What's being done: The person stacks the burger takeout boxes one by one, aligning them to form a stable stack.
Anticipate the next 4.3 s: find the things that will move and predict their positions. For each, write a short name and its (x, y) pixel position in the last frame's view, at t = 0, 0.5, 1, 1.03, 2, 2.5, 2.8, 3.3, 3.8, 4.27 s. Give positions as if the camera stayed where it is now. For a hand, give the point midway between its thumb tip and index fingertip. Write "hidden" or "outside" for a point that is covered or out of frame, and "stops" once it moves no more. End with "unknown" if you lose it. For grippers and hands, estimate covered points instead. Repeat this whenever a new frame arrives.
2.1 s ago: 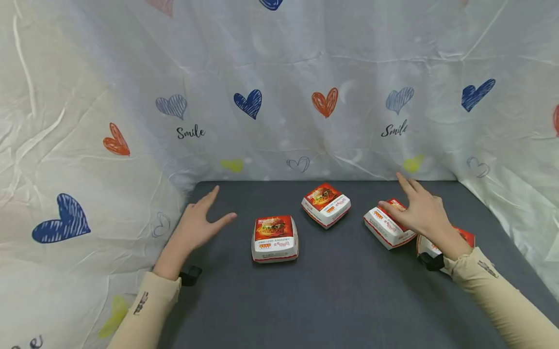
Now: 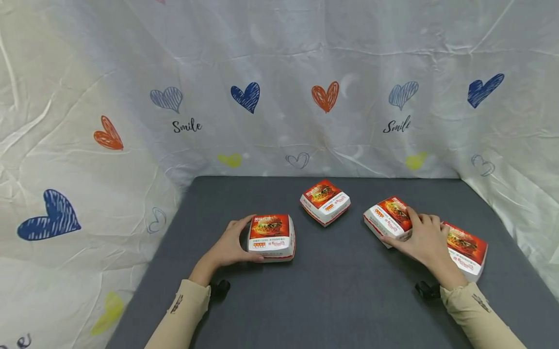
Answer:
red and white burger box: (271, 238) (270, 238) (279, 258) (278, 259) (287, 286) stops
red and white burger box: (389, 222) (390, 220) (389, 220) (389, 220) (391, 220) (391, 220) (395, 216) (385, 207) (354, 207) (318, 229)
left hand: (244, 233) (244, 235) (251, 254) (252, 256) (259, 281) stops
right hand: (375, 221) (376, 220) (376, 220) (376, 220) (381, 221) (380, 220) (384, 217) (375, 211) (346, 214) (314, 234)

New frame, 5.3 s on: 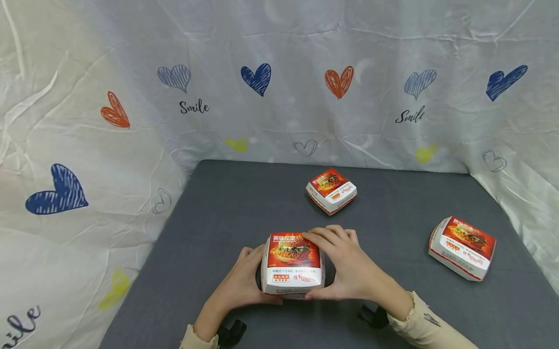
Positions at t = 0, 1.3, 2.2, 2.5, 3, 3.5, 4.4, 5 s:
red and white burger box: (331, 192) (331, 192) (331, 192) (331, 192) (331, 192) (333, 193) (321, 202) (318, 202)
left hand: (267, 268) (258, 258) stops
right hand: (285, 261) (286, 262) (292, 252) (318, 204) (325, 180) (319, 184) (312, 198) (311, 197)

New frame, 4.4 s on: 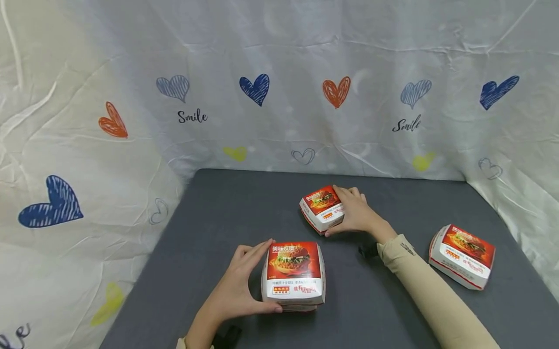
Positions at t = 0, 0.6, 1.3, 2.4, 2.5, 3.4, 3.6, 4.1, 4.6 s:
red and white burger box: (323, 209) (322, 210) (336, 212) (322, 201) (316, 209) (291, 261) stops
right hand: (312, 206) (311, 206) (323, 208) (309, 202) (305, 208) (280, 259) stops

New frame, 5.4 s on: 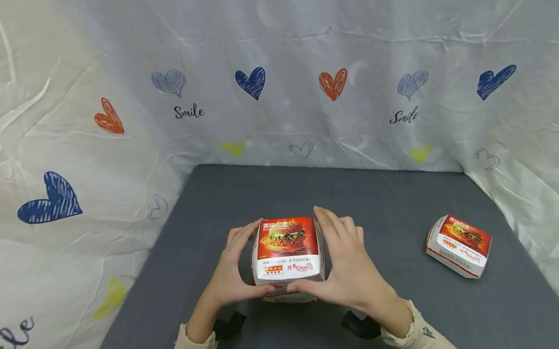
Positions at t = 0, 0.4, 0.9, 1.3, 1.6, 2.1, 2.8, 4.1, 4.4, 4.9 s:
red and white burger box: (459, 246) (459, 246) (459, 246) (459, 246) (461, 244) (464, 243) (462, 241) (431, 220) (401, 209) (370, 195)
right hand: (282, 242) (342, 204) (407, 197) (441, 220) (446, 232) (447, 240) (446, 237) (415, 218) (388, 208) (358, 194)

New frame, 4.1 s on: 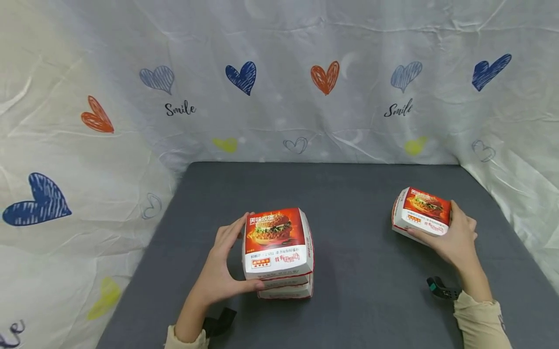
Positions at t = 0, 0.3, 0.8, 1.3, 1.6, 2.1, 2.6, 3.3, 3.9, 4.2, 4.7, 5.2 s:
red and white burger box: (278, 243) (276, 245) (277, 244) (278, 247) (280, 263) (270, 270) (267, 273) (266, 275) (276, 263) stops
red and white burger box: (422, 216) (392, 205) (359, 192) (313, 200) (291, 214) (280, 223) (280, 224) (277, 227) (280, 218) (280, 219) (279, 221) (282, 216)
right hand: (410, 213) (382, 203) (351, 190) (309, 198) (286, 210) (275, 218) (276, 221) (274, 222) (277, 220) (273, 221) (271, 225) (268, 225)

